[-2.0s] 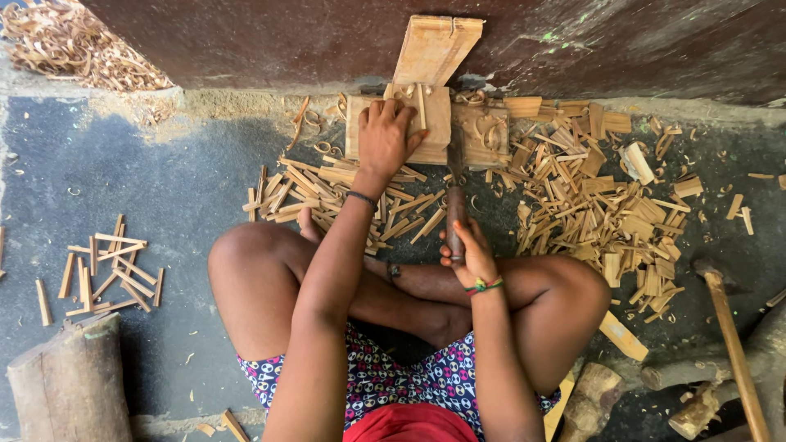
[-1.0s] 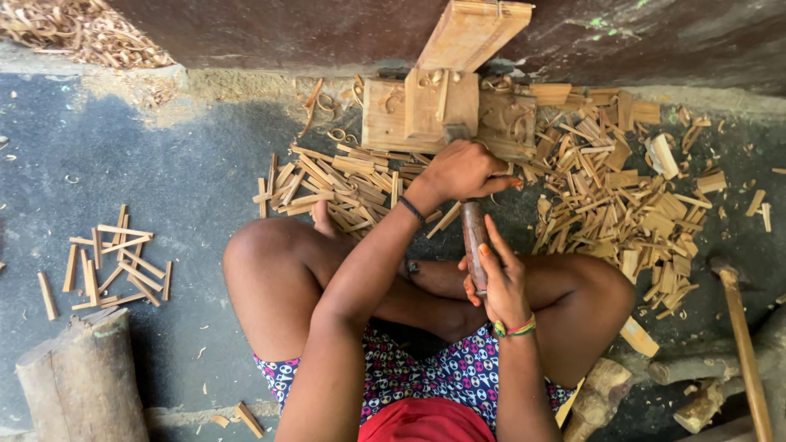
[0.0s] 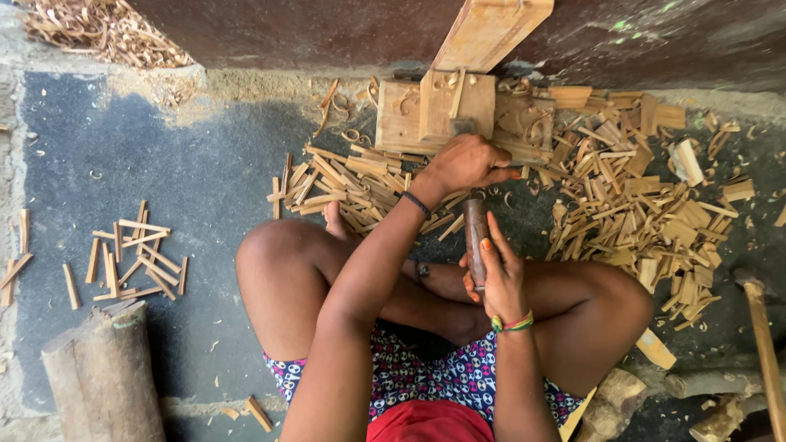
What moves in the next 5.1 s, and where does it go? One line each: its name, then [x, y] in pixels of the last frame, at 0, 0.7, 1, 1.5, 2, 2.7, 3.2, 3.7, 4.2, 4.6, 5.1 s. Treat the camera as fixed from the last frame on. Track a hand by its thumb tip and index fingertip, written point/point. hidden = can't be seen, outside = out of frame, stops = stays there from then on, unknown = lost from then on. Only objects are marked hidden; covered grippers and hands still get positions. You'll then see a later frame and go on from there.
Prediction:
wide chisel with wooden handle: [473, 204] [474, 198] [472, 195] [468, 187] [469, 177] [465, 153] [498, 169] [542, 198] [503, 224] [504, 216] [487, 211]
left hand: [515, 177]/[489, 172] [517, 167]/[489, 167] [515, 168]/[487, 166] [512, 162]/[484, 156] [512, 153]/[508, 144] [514, 131]/[503, 122] [469, 142]/[460, 129] [469, 137]/[459, 104] [459, 132]/[442, 108] [477, 143]/[457, 84] [531, 207]/[511, 190]
right hand: [485, 242]/[490, 213] [484, 236]/[492, 206] [477, 233]/[487, 202] [470, 225]/[480, 194] [472, 211]/[485, 184] [464, 181]/[477, 158] [505, 209]/[507, 185] [541, 239]/[552, 214] [504, 262]/[512, 237] [509, 256]/[515, 229] [506, 251]/[501, 224]

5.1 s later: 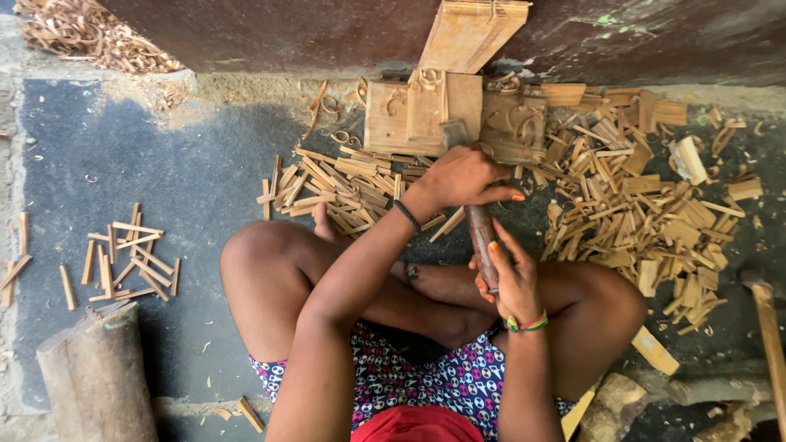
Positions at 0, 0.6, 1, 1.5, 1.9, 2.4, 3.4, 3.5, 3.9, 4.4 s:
wide chisel with wooden handle: [474, 206] [461, 193] [457, 166] [450, 140] [508, 144] [590, 237] [562, 234] [565, 235] [561, 230] [559, 223]
thin pale wooden stick: [445, 96] [445, 96] [445, 96] [445, 96] [445, 96] [441, 97] [151, 297] stops
left hand: [516, 200]/[498, 184] [502, 172]/[484, 172] [496, 143]/[472, 149] [491, 113]/[490, 116] [450, 107]/[429, 83] [427, 114]/[417, 105] [176, 235]/[166, 236] [259, 211]/[251, 208] [432, 188]/[427, 176] [420, 205]/[422, 200]
right hand: [493, 245]/[490, 219] [474, 229]/[471, 207] [468, 200]/[468, 181] [457, 173]/[456, 157] [507, 192]/[516, 167] [570, 277]/[584, 256] [550, 272]/[561, 258] [552, 272]/[562, 259] [552, 269]/[559, 251] [548, 263]/[554, 245]

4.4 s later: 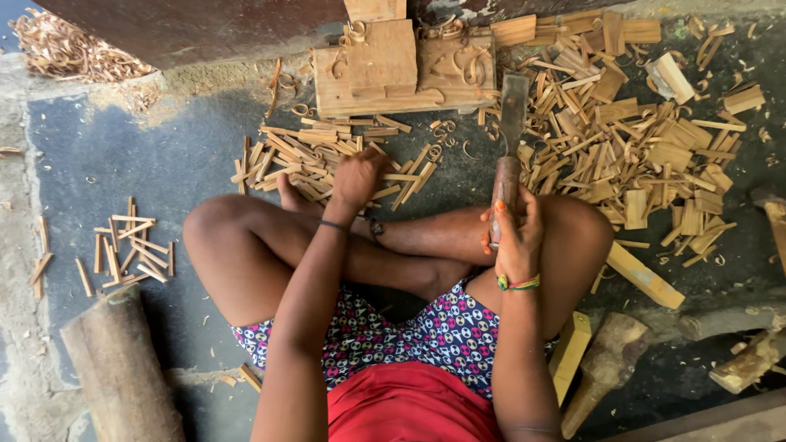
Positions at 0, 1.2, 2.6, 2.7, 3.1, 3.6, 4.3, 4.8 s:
wide chisel with wooden handle: [508, 161] [511, 162] [509, 169] [513, 168] [501, 167] [438, 161] [433, 159] [431, 161]
thin tan wooden stick: [395, 177] [404, 77] [405, 52] [406, 51] [402, 53] [410, 57] stops
left hand: [385, 169]/[388, 164] [390, 72]/[405, 66] [399, 78]/[383, 51] [397, 79]/[383, 54] [397, 81]/[383, 45] [475, 139]/[455, 140] [471, 135]/[452, 141] [470, 133]/[452, 138]
right hand: [500, 201]/[510, 185] [501, 204]/[513, 188] [500, 211]/[516, 195] [502, 210]/[517, 194] [492, 209]/[506, 191] [446, 200]/[450, 182] [443, 198]/[448, 181] [441, 200]/[445, 186]

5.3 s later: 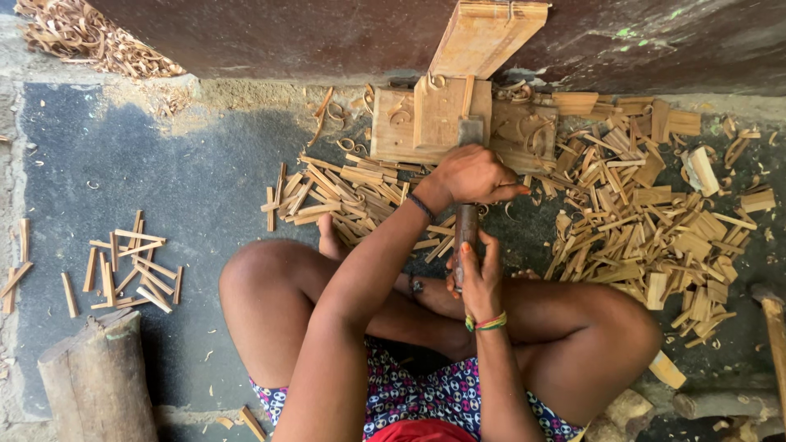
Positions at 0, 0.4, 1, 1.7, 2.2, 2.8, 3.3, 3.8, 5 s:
wide chisel with wooden handle: [467, 206] [470, 179] [532, 190] [505, 236] [491, 231] [483, 223] [478, 212] [477, 198] [474, 191]
left hand: [524, 194]/[495, 191] [526, 162]/[502, 159] [509, 172]/[487, 169] [549, 236]/[535, 213] [539, 218]/[521, 209] [531, 200]/[515, 195] [531, 192]/[517, 184] [532, 179]/[523, 170] [484, 197]/[464, 188]
right hand: [466, 244]/[469, 230] [468, 215]/[473, 206] [536, 229]/[524, 222] [510, 273]/[508, 259] [499, 273]/[496, 258] [486, 263]/[488, 250] [480, 250]/[482, 241] [478, 236]/[480, 229] [461, 218]/[469, 209]

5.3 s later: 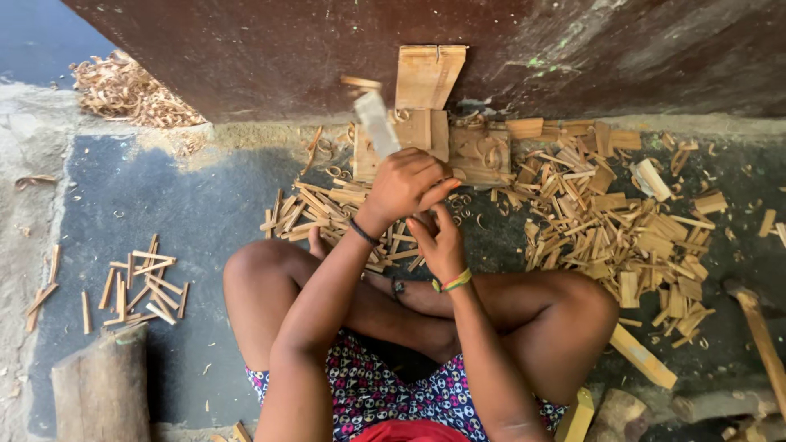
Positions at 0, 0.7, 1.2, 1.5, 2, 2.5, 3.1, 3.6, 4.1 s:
wide chisel with wooden handle: [405, 174] [507, 198] [485, 224] [469, 220] [452, 222] [449, 220] [448, 218] stops
left hand: [453, 184]/[436, 182] [439, 161]/[432, 133] [429, 151]/[421, 134] [450, 156]/[429, 114] [487, 208]/[467, 205] [482, 205]/[461, 204] [481, 192]/[469, 193] stops
right hand: [410, 221]/[417, 209] [496, 234]/[506, 232] [476, 263]/[491, 249] [466, 258]/[480, 231] [460, 257]/[466, 234] [458, 255]/[463, 232] [455, 251]/[462, 230] [451, 246]/[459, 224] [452, 242]/[459, 220]

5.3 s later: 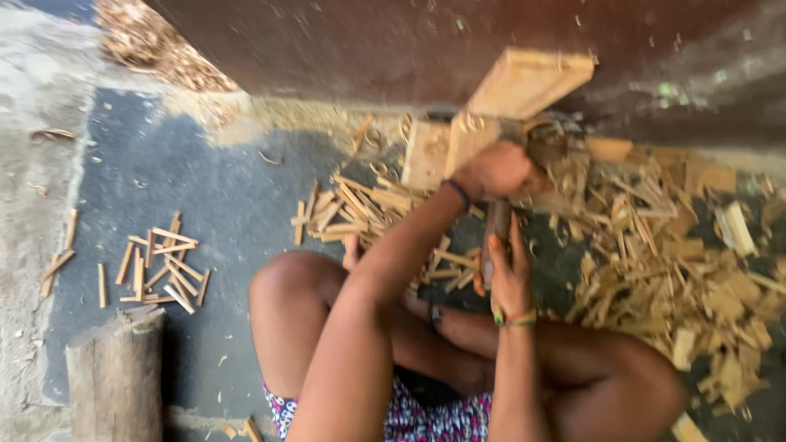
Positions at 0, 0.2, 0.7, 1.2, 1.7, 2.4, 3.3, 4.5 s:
wide chisel with wooden handle: [500, 204] [499, 197] [522, 224] [517, 256] [510, 246] [502, 230] [487, 191] [554, 244]
left hand: [532, 183]/[524, 187] [545, 181]/[521, 181] [576, 218]/[562, 201] [561, 250]/[560, 240] [555, 237]/[536, 230] [549, 218]/[524, 211] [538, 173]/[517, 175] [495, 165]/[485, 139]
right hand: [493, 229]/[509, 201] [492, 229]/[506, 200] [522, 263]/[528, 232] [528, 295]/[527, 263] [523, 287]/[523, 255] [505, 268]/[510, 240] [491, 226]/[501, 200] [552, 285]/[560, 259]

